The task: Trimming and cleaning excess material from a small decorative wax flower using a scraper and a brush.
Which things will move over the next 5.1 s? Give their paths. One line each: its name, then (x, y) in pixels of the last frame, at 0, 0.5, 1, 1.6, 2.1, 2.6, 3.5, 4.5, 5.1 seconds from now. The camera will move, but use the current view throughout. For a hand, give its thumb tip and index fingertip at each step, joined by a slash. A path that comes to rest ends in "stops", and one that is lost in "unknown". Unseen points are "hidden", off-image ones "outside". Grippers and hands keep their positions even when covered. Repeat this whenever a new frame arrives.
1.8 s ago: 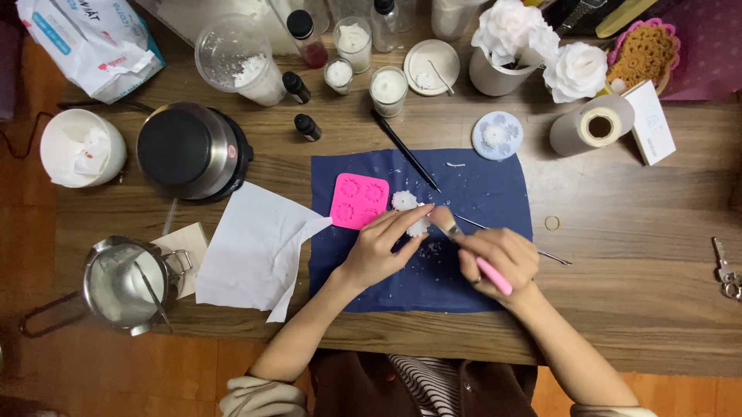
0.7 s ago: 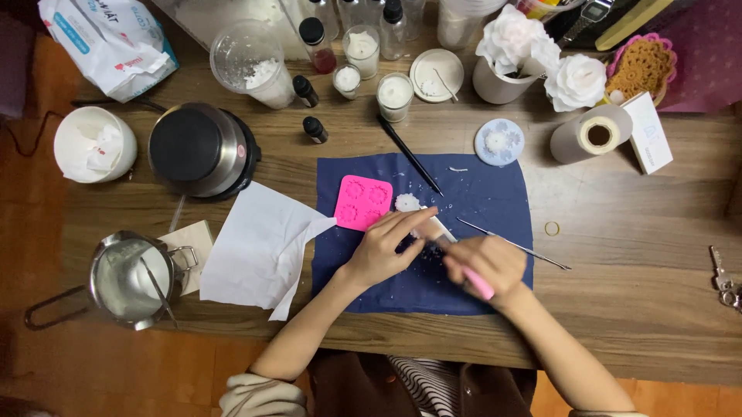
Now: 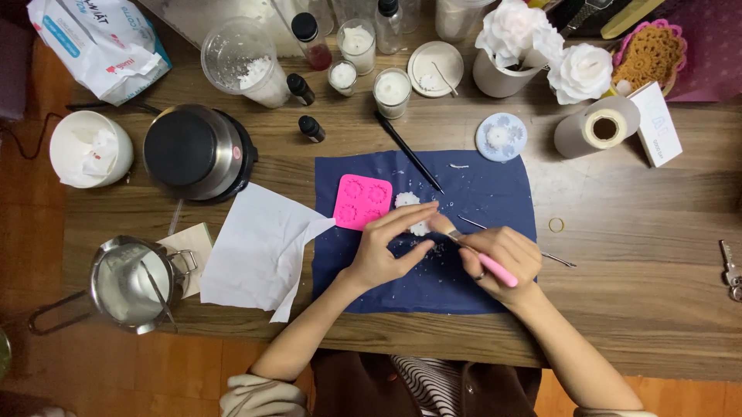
pink-handled brush: (473, 251) (469, 240) (471, 247) (470, 248) (470, 248) (474, 249) (470, 251) (445, 270) (461, 267)
left hand: (431, 237)/(439, 210) (422, 230)/(417, 196) (425, 229)/(423, 200) (417, 220)/(421, 205) (417, 221)/(417, 206) (415, 222)/(415, 203) (416, 219)/(417, 202) (414, 220)/(412, 201) (415, 221)/(411, 204)
right hand: (462, 245)/(461, 243) (458, 242)/(459, 234) (460, 248)/(460, 244) (459, 250)/(456, 246) (460, 250)/(456, 244) (464, 249)/(461, 241) (460, 255)/(458, 249) (434, 269)/(432, 269) (450, 268)/(445, 263)

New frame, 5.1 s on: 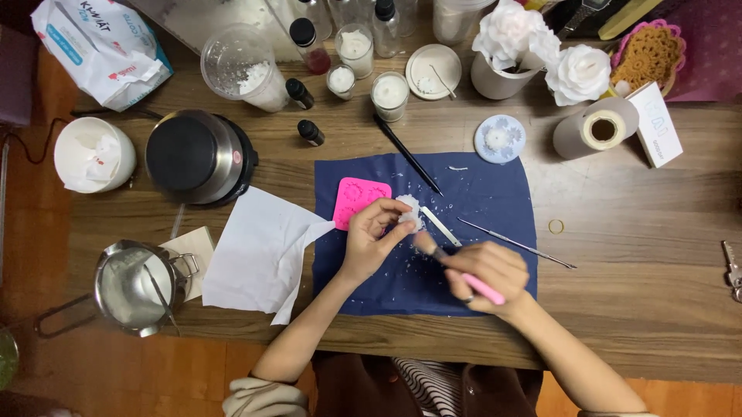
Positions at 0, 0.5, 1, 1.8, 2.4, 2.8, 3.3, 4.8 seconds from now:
pink-handled brush: (459, 270) (462, 269) (438, 273) (436, 273) (453, 264) (443, 273) (431, 273) (466, 257)
right hand: (448, 271)/(443, 266) (451, 269)/(446, 264) (426, 271)/(424, 269) (425, 273)/(419, 266) (445, 270)/(441, 263) (433, 273)/(426, 266) (419, 271)/(415, 267) (456, 260)/(451, 252)

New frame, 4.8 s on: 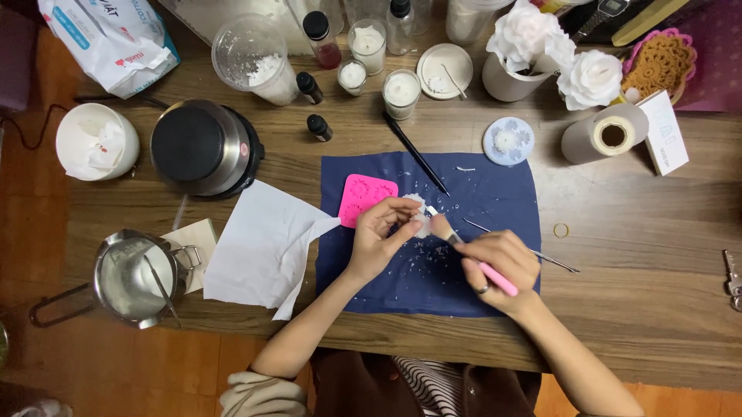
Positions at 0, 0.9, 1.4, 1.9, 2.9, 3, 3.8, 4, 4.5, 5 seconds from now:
pink-handled brush: (474, 257) (451, 280) (488, 263) (466, 273) (452, 278) (463, 274) (468, 265) (460, 275) (465, 268) (470, 263)
left hand: (423, 223)/(419, 204) (420, 223)/(418, 218) (421, 227)/(430, 209) (428, 234)/(423, 204) (420, 234)/(431, 223) stops
right hand: (464, 260)/(459, 251) (442, 281)/(436, 272) (482, 260)/(479, 255) (455, 272)/(453, 267) (449, 293)/(442, 274) (457, 280)/(451, 261) (459, 261)/(459, 259) (451, 272)/(450, 271) (454, 263)/(450, 258) (459, 257)/(456, 252)

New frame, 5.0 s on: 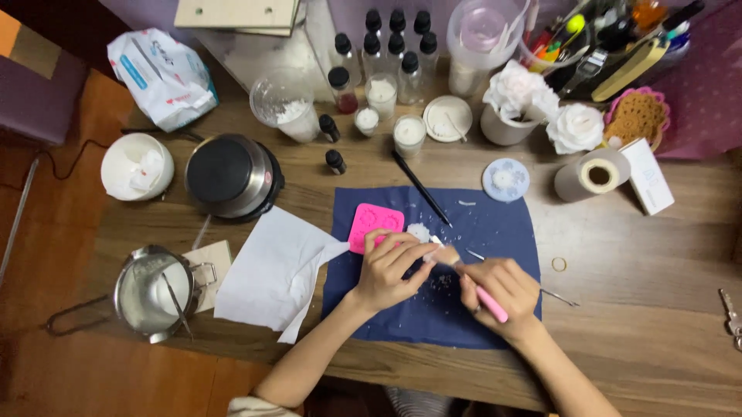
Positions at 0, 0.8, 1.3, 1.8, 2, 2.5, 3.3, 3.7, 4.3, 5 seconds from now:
pink-handled brush: (472, 284) (497, 266) (491, 268) (481, 286) (483, 281) (480, 303) (472, 288) (476, 311) (474, 300) (479, 295)
left hand: (428, 257)/(437, 247) (432, 260)/(432, 240) (416, 243)/(426, 235) (431, 259)/(443, 230) (438, 270)/(442, 241) (444, 277)/(449, 254) (438, 273)/(441, 243) (441, 278)/(443, 248) (437, 267)/(443, 246) (435, 265)/(441, 236)
right hand: (461, 278)/(458, 274) (486, 259)/(484, 253) (487, 263)/(481, 261) (469, 284)/(466, 278) (473, 279)/(469, 273) (466, 298)/(461, 295) (462, 284)/(457, 283) (466, 316)/(461, 302) (462, 300)/(458, 298) (468, 294)/(463, 292)

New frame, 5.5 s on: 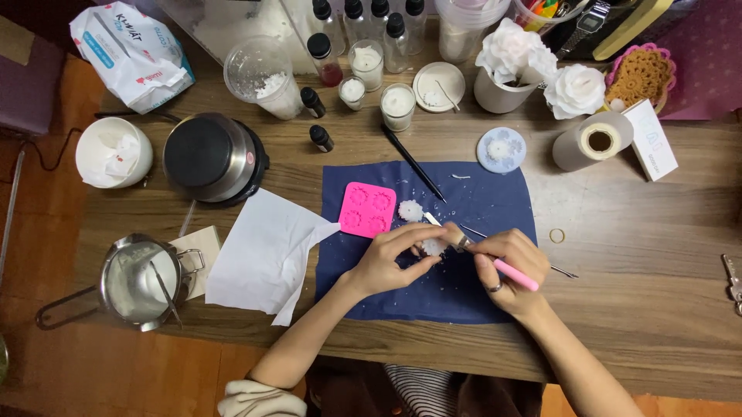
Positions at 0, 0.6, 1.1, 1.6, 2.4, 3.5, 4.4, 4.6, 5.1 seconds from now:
pink-handled brush: (490, 259) (475, 276) (478, 278) (484, 267) (490, 269) (471, 286) (487, 276) (472, 281) (494, 267)
small white wax flower: (432, 244) (423, 235) (431, 243) (430, 244) (434, 250) (419, 232) (421, 237) (424, 237) (430, 242)
left hand: (437, 256)/(448, 231) (428, 249)/(437, 221) (428, 242)/(444, 232) (431, 247)/(435, 230) (433, 249)/(439, 235) (419, 234)/(420, 215) (422, 237)/(425, 221) (425, 239)/(430, 224) (438, 265)/(439, 227)
right hand: (476, 258)/(471, 253) (461, 274)/(455, 272) (466, 274)/(460, 272) (473, 269)/(467, 259) (479, 270)/(475, 261) (458, 285)/(453, 281) (475, 276)/(471, 268) (462, 277)/(457, 274) (483, 267)/(480, 257)

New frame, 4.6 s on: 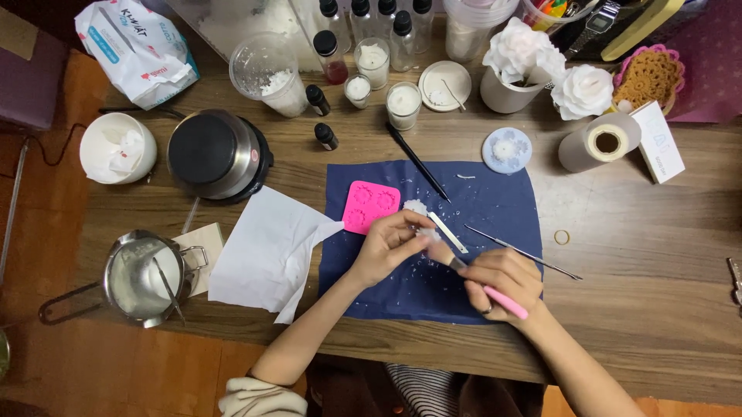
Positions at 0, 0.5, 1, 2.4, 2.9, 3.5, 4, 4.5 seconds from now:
pink-handled brush: (477, 281) (499, 268) (470, 278) (448, 335) (449, 340) (461, 295) (454, 254) (450, 263)
small white wax flower: (428, 237) (434, 242) (426, 236) (501, 149) stops
left hand: (428, 239)/(434, 224) (442, 265)/(444, 228) (425, 241)/(434, 225) (505, 160)/(510, 136) (510, 167)/(515, 128) (417, 220)/(409, 200) (418, 226)/(424, 208) (415, 223)/(423, 209)
right hand: (466, 278)/(461, 275) (487, 267)/(484, 258) (460, 275)/(452, 271) (439, 343)/(449, 335) (443, 335)/(451, 337) (455, 305)/(443, 287) (446, 252)/(442, 247) (441, 264)/(434, 255)

